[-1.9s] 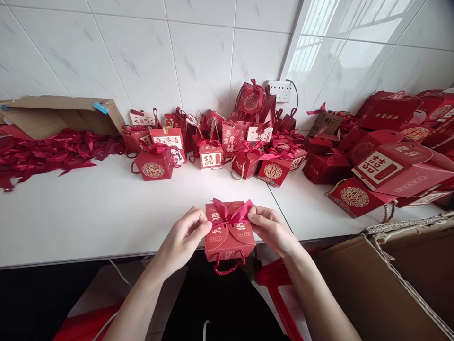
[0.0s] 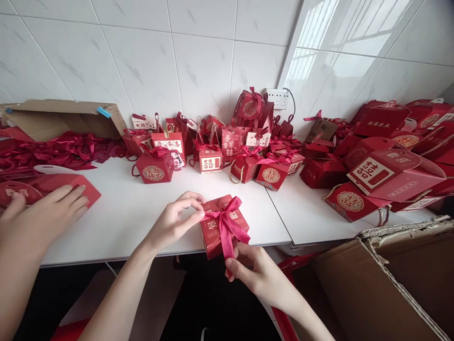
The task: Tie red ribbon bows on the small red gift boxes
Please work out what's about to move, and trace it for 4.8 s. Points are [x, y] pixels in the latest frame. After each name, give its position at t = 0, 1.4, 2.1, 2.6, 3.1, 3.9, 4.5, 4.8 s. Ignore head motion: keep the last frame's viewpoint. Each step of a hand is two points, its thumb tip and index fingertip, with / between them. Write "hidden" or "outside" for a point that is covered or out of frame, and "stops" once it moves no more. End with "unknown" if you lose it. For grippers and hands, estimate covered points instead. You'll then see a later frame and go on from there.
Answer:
red gift box with pink-red bow and red cord handle: [223, 228] [204, 226] [209, 231] [209, 232] [208, 231] [212, 228] stops
left hand: [204, 210]/[201, 218] [182, 226]/[175, 205] [187, 229]/[188, 209] [177, 216]/[181, 205] [192, 217]/[191, 206] [200, 207]/[197, 215] [198, 210]/[191, 225] [202, 208]/[192, 223]
right hand: [226, 258]/[230, 274] [228, 252]/[225, 237] [296, 182]/[292, 186] [254, 194]/[251, 201] [307, 182]/[291, 186] [225, 199]/[237, 215] [227, 201]/[237, 218] [227, 202]/[237, 219]

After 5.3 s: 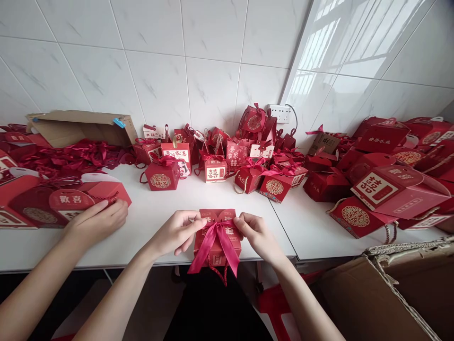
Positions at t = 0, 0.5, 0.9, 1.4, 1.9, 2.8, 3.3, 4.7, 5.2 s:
red gift box with pink-red bow and red cord handle: [217, 239] [217, 239] [218, 239] [218, 237] [225, 237] [408, 306] outside [411, 314] [370, 294]
flat folded red box: hidden hidden hidden hidden hidden hidden [381, 292] [381, 292] [369, 292]
left hand: [208, 219]/[198, 234] [209, 216]/[197, 230] [203, 211]/[199, 217] [203, 219]/[193, 235] [198, 217]/[191, 232] [388, 287]/[392, 275] [390, 317]/[401, 306] [383, 327]/[401, 311] [377, 323]/[398, 311]
right hand: [233, 214]/[242, 233] [233, 215]/[242, 234] [234, 215]/[244, 234] [235, 216]/[243, 235] [234, 257]/[241, 207] unknown

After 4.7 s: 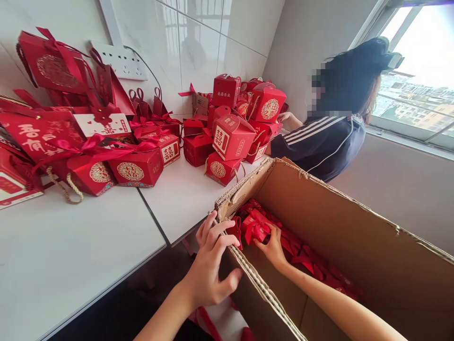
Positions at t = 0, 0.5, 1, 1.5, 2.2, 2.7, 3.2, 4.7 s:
red gift box with pink-red bow and red cord handle: [256, 227] [239, 229] [241, 218] [241, 218] [241, 218] hidden hidden hidden
hexagonal red gift box with gold medallion and red ribbon: [136, 167] [136, 167] [136, 167] [136, 167] [136, 167] [136, 167] [136, 167] [90, 237]
flat folded red box: [235, 231] [231, 236] [227, 241] [248, 236] hidden hidden hidden hidden
left hand: [231, 268]/[237, 248] [227, 270]/[234, 251] [227, 267]/[234, 251] [228, 265]/[238, 246] [237, 262]/[240, 246] [239, 244]/[247, 234] [143, 244]/[150, 225] [65, 216]/[76, 200]
right hand: [254, 237]/[263, 224] [244, 244]/[247, 225] [229, 259]/[229, 256] [257, 241]/[253, 244] unknown

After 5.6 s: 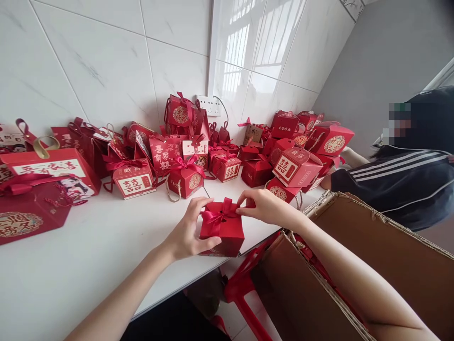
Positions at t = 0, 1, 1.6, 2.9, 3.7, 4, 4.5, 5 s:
hexagonal red gift box with gold medallion and red ribbon: [222, 229] [221, 226] [223, 225] [229, 222] [224, 223] [219, 217] [209, 222] [214, 229]
left hand: [218, 234]/[214, 200] [219, 209]/[200, 223] [213, 203]/[208, 211] [171, 189]/[165, 199] [182, 137]/[181, 149] [178, 179]/[172, 179] [209, 198]/[202, 204] [207, 212]/[190, 226]
right hand: [237, 210]/[239, 208] [216, 199]/[216, 197] [235, 207]/[236, 207] [276, 183]/[277, 180] [279, 144]/[272, 143] [253, 190]/[263, 197] [229, 211]/[235, 209] [232, 211]/[242, 214]

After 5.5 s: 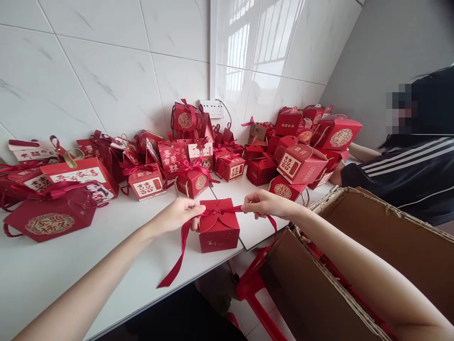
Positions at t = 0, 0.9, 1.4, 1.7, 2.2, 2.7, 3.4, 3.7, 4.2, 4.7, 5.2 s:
hexagonal red gift box with gold medallion and red ribbon: [219, 226] [228, 221] [227, 227] [230, 226] [232, 227] [232, 226] [232, 227] [230, 228] stops
left hand: [210, 206]/[197, 220] [221, 197]/[207, 210] [221, 205]/[208, 216] [219, 211]/[205, 225] [215, 219]/[210, 226] [202, 227]/[203, 226] [218, 214]/[205, 226] [217, 209]/[212, 210] [218, 209]/[219, 212] [223, 207]/[223, 213] [227, 197]/[224, 199]
right hand: [238, 212]/[249, 215] [248, 200]/[258, 206] [252, 212]/[265, 216] [253, 219]/[264, 222] [253, 218]/[254, 223] [246, 223]/[257, 225] [248, 210]/[254, 216] [236, 206]/[233, 211] [229, 207]/[224, 211] [226, 207]/[226, 209] [228, 211]/[227, 214]

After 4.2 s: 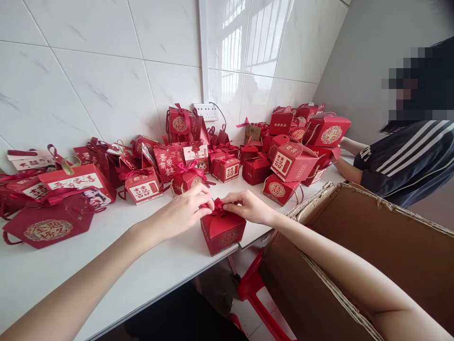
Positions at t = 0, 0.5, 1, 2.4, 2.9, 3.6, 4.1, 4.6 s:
left hand: [211, 209]/[212, 212] [215, 207]/[216, 213] [219, 197]/[217, 199] [213, 212]/[202, 224] [210, 215]/[199, 226] [211, 217]/[197, 228] [210, 221]/[196, 230] [212, 216]/[213, 213]
right hand: [221, 206]/[217, 211] [219, 206]/[219, 208] [220, 211]/[220, 214] [240, 204]/[237, 198] [229, 197]/[242, 209] [237, 210]/[247, 214] [241, 211]/[248, 219] [225, 210]/[222, 213]

